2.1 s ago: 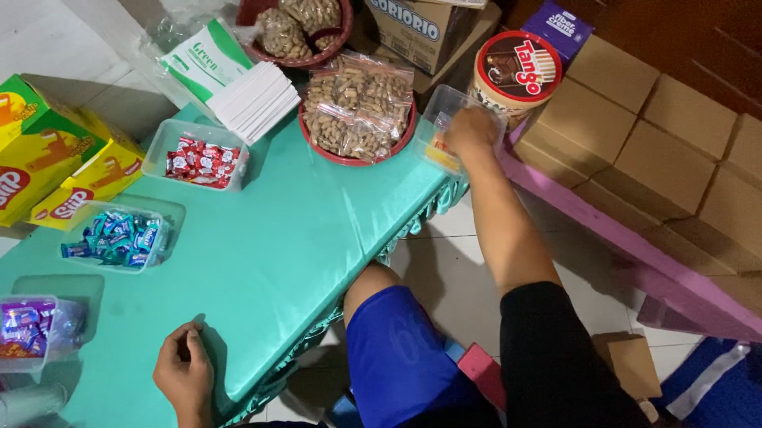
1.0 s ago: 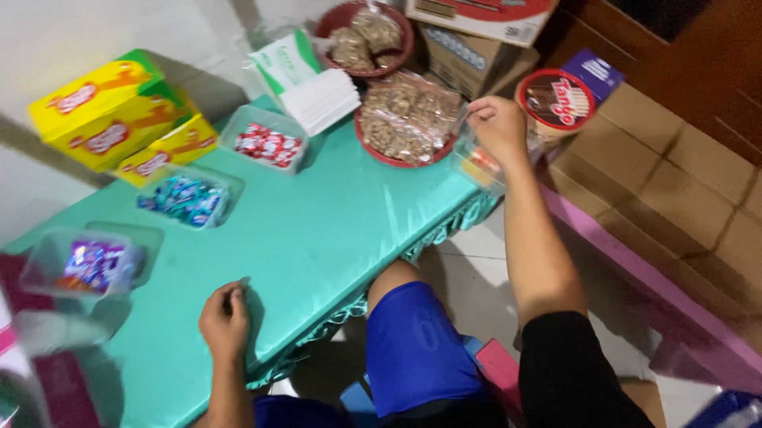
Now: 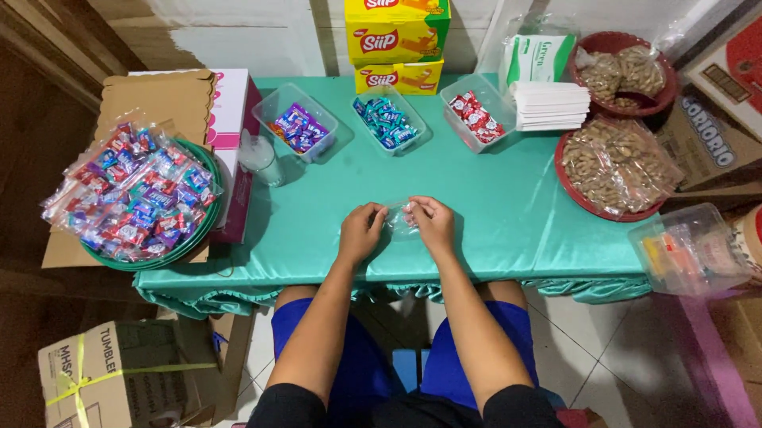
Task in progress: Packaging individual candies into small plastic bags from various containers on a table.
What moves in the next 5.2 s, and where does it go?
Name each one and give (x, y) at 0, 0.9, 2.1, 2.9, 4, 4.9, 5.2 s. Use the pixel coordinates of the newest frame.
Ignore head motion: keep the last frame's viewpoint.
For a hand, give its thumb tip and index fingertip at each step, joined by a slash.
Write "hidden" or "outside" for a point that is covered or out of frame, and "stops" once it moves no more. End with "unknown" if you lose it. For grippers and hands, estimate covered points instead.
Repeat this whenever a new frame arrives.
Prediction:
right hand: (411, 206)/(407, 200) (410, 208)/(413, 209) (408, 204)/(407, 208) (400, 212)/(396, 208) (397, 215)/(398, 211) (398, 211)/(399, 212) (403, 211)/(401, 211)

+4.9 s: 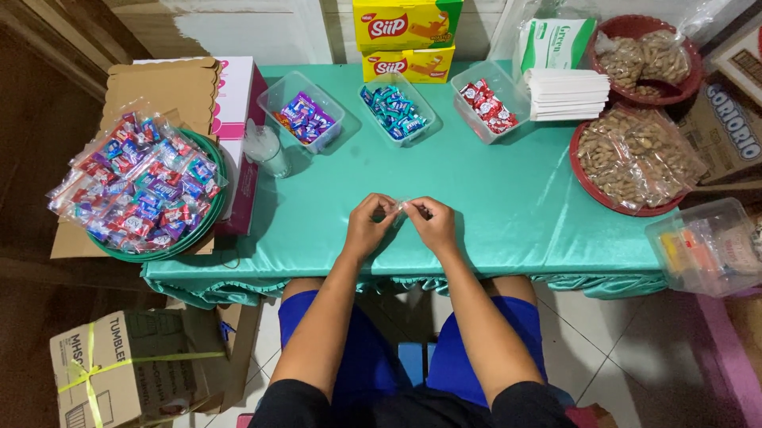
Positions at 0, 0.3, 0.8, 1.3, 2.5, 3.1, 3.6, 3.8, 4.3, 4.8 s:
left hand: (402, 214)/(388, 215) (401, 216)/(390, 215) (404, 218)/(390, 210) (392, 207)/(389, 205) (381, 198)/(368, 188) (378, 199)/(369, 183) (377, 196)/(369, 182) (375, 196)/(361, 177) (407, 224)/(397, 188) (402, 219)/(397, 197)
right hand: (405, 204)/(406, 205) (410, 204)/(408, 204) (411, 204)/(409, 205) (400, 210)/(398, 211) (416, 199)/(425, 200) (407, 200)/(411, 202) (405, 207)/(409, 197) (404, 207)/(407, 196) (402, 213)/(404, 207) (397, 213)/(403, 206)

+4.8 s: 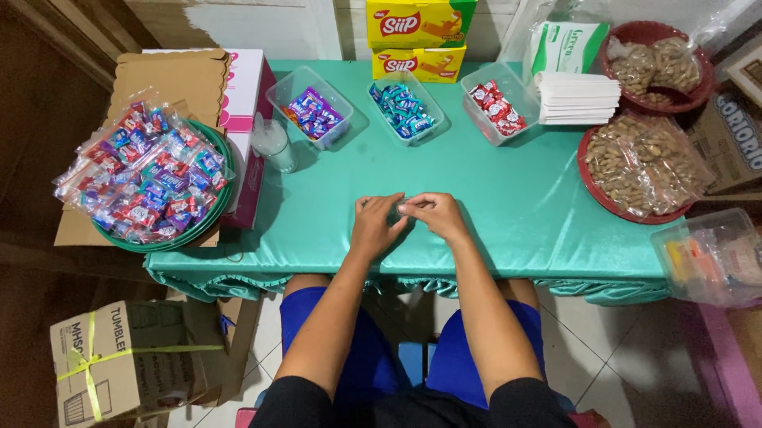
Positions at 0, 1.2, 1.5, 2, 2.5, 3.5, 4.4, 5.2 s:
small clear plastic bag: (396, 212) (382, 203) (382, 195) (398, 199) (406, 203) (399, 203) stops
purple wrapped candy: hidden hidden (318, 102) (424, 177) (412, 198) (395, 203) stops
left hand: (406, 217)/(402, 194) (394, 203)/(386, 189) (394, 200)/(383, 180) (405, 207)/(395, 182) (408, 215)/(402, 187) stops
right hand: (402, 211)/(407, 204) (312, 117)/(310, 109) (317, 113)/(315, 101) (423, 185)/(428, 171) (417, 198)/(428, 183) (450, 174)/(448, 165) (500, 103)/(503, 89) (423, 185)/(438, 176)

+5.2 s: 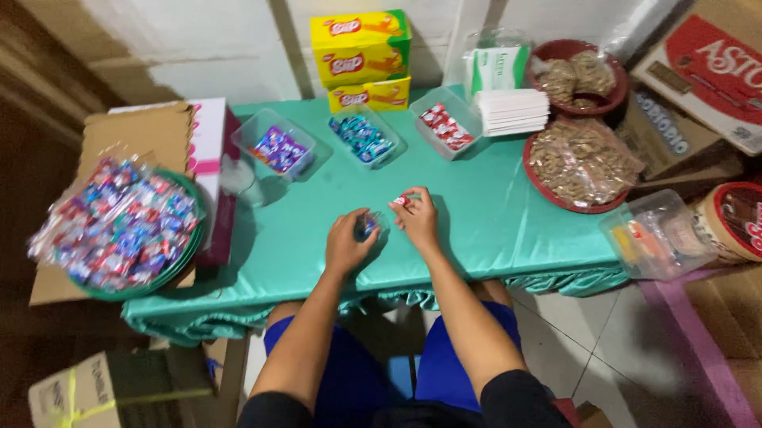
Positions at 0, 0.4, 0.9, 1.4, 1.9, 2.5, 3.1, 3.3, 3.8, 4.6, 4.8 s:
red and white wrapped candy: (400, 202) (397, 204) (378, 215) (371, 228) (362, 224) (365, 223) (363, 221) (364, 222) (363, 225) (364, 228) hidden
teal wrapped candy: hidden hidden hidden hidden hidden hidden hidden (352, 125) (382, 127) (372, 217) (373, 219)
right hand: (390, 204)/(404, 194) (401, 203)/(406, 196) (384, 213)/(386, 213) (372, 228)/(371, 229) (392, 206)/(390, 196) (359, 141)/(350, 127) (348, 126)/(348, 124) (348, 126)/(350, 129) (369, 128)/(370, 127) (380, 223)/(379, 220) (377, 226)/(378, 215)

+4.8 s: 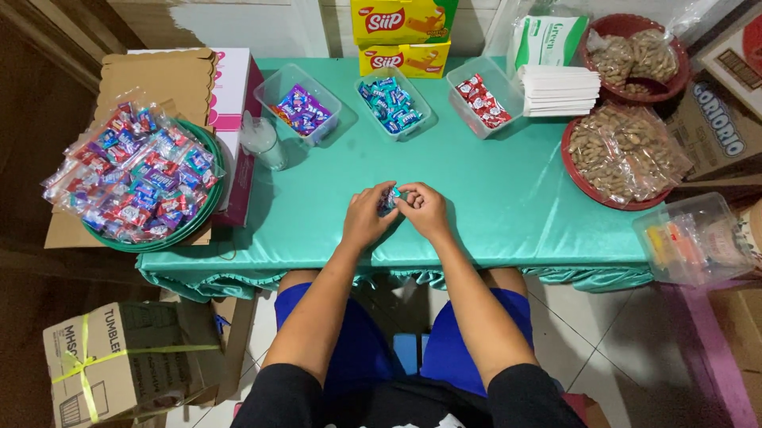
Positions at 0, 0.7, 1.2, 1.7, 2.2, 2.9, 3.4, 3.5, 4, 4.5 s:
teal wrapped candy: (394, 194) (390, 200) (390, 193) (390, 195) (384, 191) (381, 202) hidden hidden hidden hidden
red and white wrapped candy: hidden hidden hidden hidden (482, 78) (400, 190) (382, 198) (379, 199) (398, 205) (402, 199)
left hand: (398, 211)/(394, 182) (398, 206)/(391, 181) (399, 203)/(390, 178) (401, 203)/(389, 176) (395, 196)/(379, 173) (399, 210)/(386, 180) (398, 207)/(384, 179) (397, 207)/(382, 177) (389, 202)/(384, 180) (386, 200)/(386, 186)
right hand: (398, 201)/(399, 190) (430, 177)/(425, 166) (473, 81)/(479, 74) (466, 91)/(466, 87) (476, 75)/(476, 70) (394, 199)/(396, 188) (391, 189)/(388, 186) (388, 197)/(389, 191) (406, 186)/(404, 184) (411, 186)/(408, 184)

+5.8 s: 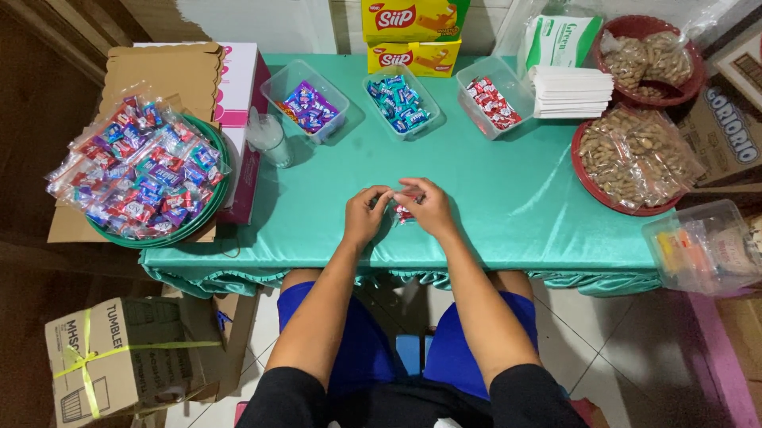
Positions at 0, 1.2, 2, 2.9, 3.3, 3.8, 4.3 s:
red and white wrapped candy: (404, 213) (401, 209) (408, 196) hidden hidden hidden hidden
right hand: (393, 198)/(399, 182) (401, 194)/(402, 192) (423, 186)/(425, 193) (410, 190)/(409, 188) (404, 194)/(404, 192) (400, 200)/(397, 194) (402, 201)/(403, 199)

